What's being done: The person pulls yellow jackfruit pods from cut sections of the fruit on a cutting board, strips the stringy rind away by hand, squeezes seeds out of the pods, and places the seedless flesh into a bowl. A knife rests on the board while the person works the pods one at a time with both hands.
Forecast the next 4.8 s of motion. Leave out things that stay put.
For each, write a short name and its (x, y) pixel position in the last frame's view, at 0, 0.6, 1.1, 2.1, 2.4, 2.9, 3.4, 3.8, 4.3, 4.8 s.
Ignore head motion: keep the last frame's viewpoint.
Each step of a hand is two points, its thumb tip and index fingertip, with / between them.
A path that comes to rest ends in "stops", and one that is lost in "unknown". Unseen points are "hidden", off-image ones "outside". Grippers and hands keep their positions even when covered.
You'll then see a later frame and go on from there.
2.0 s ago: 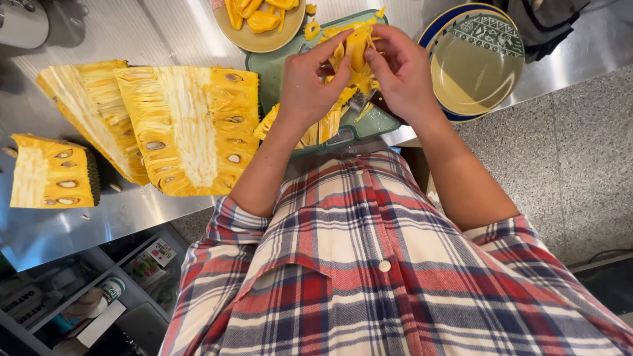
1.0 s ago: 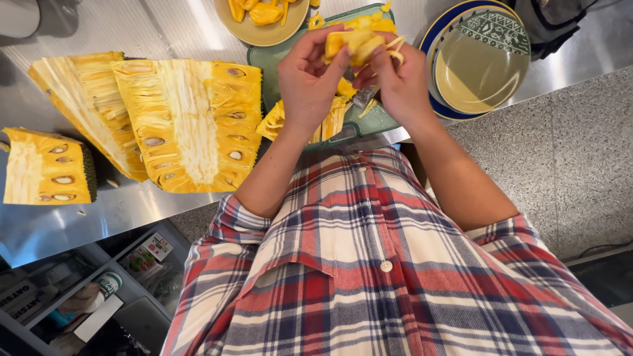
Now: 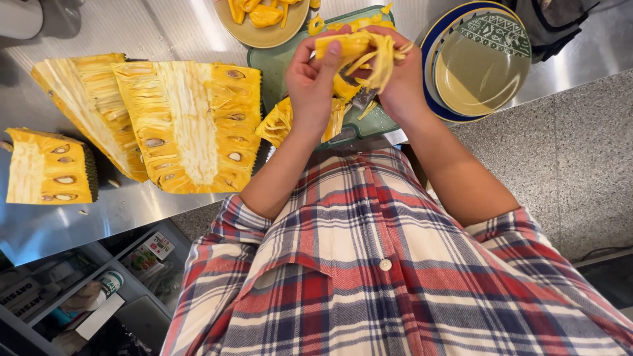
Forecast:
long yellow jackfruit pod: (339, 45) (338, 44) (357, 36) (338, 49) (338, 43) (326, 61) (299, 39) (324, 41) (316, 28) (330, 44)
bunch of stringy jackfruit fibers: (383, 54) (373, 37) (392, 29) (385, 63) (381, 67) (399, 49) (414, 42) (383, 73) (389, 82) (367, 59)
left hand: (334, 46)/(336, 35) (342, 47)/(335, 32) (347, 45)/(342, 25) (350, 64)/(346, 19) (343, 52)/(330, 13) (330, 70)/(334, 33) (302, 47)/(289, 14) (330, 46)/(319, 17) (310, 32)/(313, 21) (337, 58)/(315, 26)
right hand: (366, 47)/(364, 30) (374, 34)/(360, 26) (387, 30)/(370, 27) (357, 57)/(353, 55) (350, 64)/(350, 57) (379, 41)/(378, 42) (396, 25)/(393, 21) (348, 65)/(355, 45) (358, 66)/(365, 59) (363, 84)/(368, 33)

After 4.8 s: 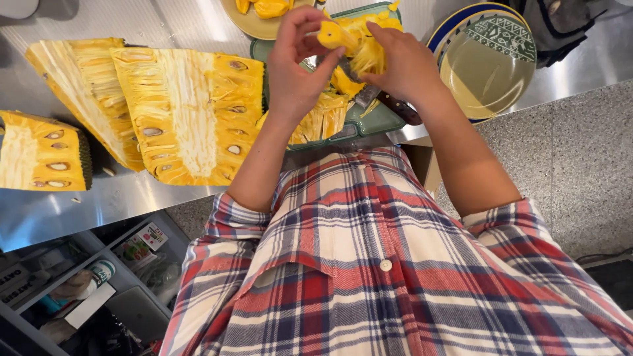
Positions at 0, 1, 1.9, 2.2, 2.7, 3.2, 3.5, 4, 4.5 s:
long yellow jackfruit pod: (334, 36) (355, 38) (354, 41) (356, 40) (360, 42) (364, 44) (364, 52) (369, 41) (354, 46)
bunch of stringy jackfruit fibers: (370, 53) hidden hidden hidden hidden hidden hidden (360, 78) (360, 78)
left hand: (341, 50)/(320, 16) (356, 64)/(348, 24) (352, 51)/(350, 35) (356, 50)/(354, 36) (363, 57)/(362, 32) (362, 59)/(366, 19) (365, 66)/(372, 21) (356, 52)/(361, 22) (348, 60)/(354, 6)
right hand: (365, 79)/(372, 26) (361, 42)/(353, 26) (356, 45)/(349, 35) (359, 41)/(351, 35) (365, 49)/(362, 37) (374, 51)/(369, 36) (372, 57)/(366, 38) (381, 38)/(371, 29) (363, 52)/(359, 36)

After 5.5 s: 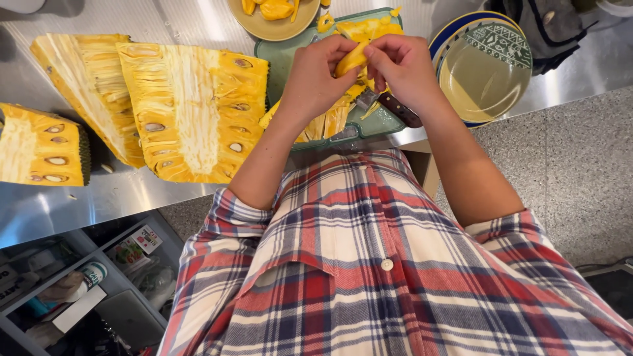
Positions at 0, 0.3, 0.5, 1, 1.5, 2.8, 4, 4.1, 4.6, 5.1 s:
long yellow jackfruit pod: (352, 59) (351, 51) (346, 52) (311, 37) (334, 51) (282, 10) hidden hidden hidden hidden
stringy jackfruit rind section: (321, 122) (321, 122) (321, 122) (321, 122) (321, 122) (321, 122) (314, 103) (317, 105) (326, 112) (327, 107)
ragged yellow jackfruit pod: hidden hidden hidden hidden hidden (347, 77) (347, 77) (347, 77) (353, 78) (374, 66)
left hand: (359, 67)/(356, 52) (351, 56)/(356, 45) (340, 53)/(347, 49) (306, 33)/(310, 19) (332, 52)/(336, 37) (280, 7)/outside (315, 100)/(309, 77) (314, 102)/(310, 81) (312, 114)/(316, 90) (329, 104)/(319, 78)
right hand: (368, 51)/(364, 59) (359, 58)/(360, 59) (374, 49)/(373, 52) (369, 52)/(374, 48) (356, 61)/(341, 60) (351, 60)/(351, 54) (333, 135)/(341, 85) (333, 134)/(340, 88) (360, 102)/(355, 72) (374, 91)/(380, 64)

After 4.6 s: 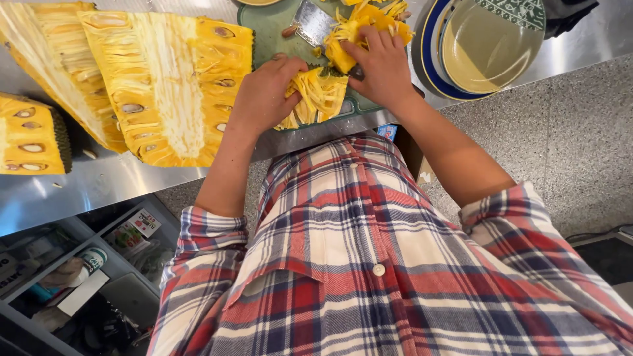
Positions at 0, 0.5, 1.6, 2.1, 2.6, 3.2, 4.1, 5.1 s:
ragged yellow jackfruit pod: (342, 53) (364, 39) (370, 49) (346, 50) (326, 43) (293, 27) (321, 30) (346, 37)
small torn piece of jackfruit flesh: hidden hidden hidden hidden (358, 38) (411, 89) hidden hidden
left hand: (298, 95)/(302, 68) (316, 84)/(304, 54) (344, 63)/(353, 47) (337, 57)/(333, 36) (325, 39)/(326, 32) (282, 22)/(290, 17) (321, 50)/(314, 17) (329, 46)/(329, 16)
right hand: (351, 78)/(345, 45) (366, 66)/(372, 35) (374, 68)/(360, 11) (358, 67)/(343, 20) (357, 52)/(354, 34) (431, 86)/(403, 78) (346, 46)/(343, 16) (364, 34)/(361, 26)

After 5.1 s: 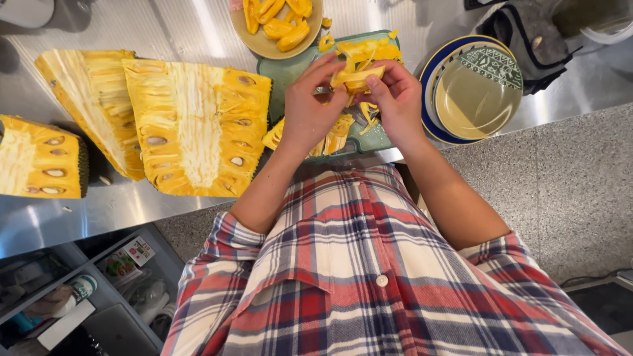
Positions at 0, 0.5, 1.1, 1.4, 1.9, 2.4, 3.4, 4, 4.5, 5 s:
ragged yellow jackfruit pod: (358, 79) (357, 82) (346, 78) (353, 76) (359, 75) (368, 77) (376, 82) (396, 72) (369, 77) (337, 65)
left hand: (342, 86)/(343, 62) (347, 98)/(355, 78) (341, 94)/(347, 78) (348, 97)/(355, 81) (350, 88)/(357, 81) (356, 92)/(357, 82) (350, 90)/(347, 78) (357, 96)/(351, 67) (367, 79)/(370, 69) (335, 63)/(343, 49)
right hand: (372, 78)/(369, 71) (370, 74)/(364, 73) (348, 100)/(354, 75) (354, 97)/(359, 71) (363, 93)/(366, 71) (363, 88)/(374, 74) (369, 90)/(369, 73) (404, 74)/(390, 66) (377, 94)/(375, 73) (383, 73)/(377, 71)

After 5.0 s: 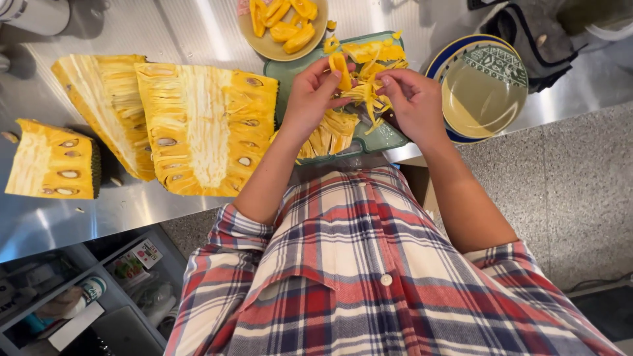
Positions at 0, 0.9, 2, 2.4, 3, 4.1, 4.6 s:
stringy jackfruit rind section: (324, 134) (324, 134) (329, 130) (330, 131) (336, 121) (346, 129) hidden
ragged yellow jackfruit pod: (340, 72) (310, 66) hidden hidden hidden hidden hidden
short yellow jackfruit pod: hidden hidden hidden (357, 126) (366, 97) (432, 131) (480, 226)
left hand: (338, 70)/(346, 56) (268, 81)/(264, 65) (324, 134)/(315, 97) (312, 151)/(325, 100) (327, 106)/(331, 83) (431, 157)/(444, 113) (474, 247)/(505, 212)
right hand: (385, 80)/(380, 77) (312, 69)/(308, 69) (331, 159)/(334, 111) (347, 144)/(345, 104) (357, 109)/(359, 100) (424, 128)/(438, 118) (473, 231)/(483, 214)

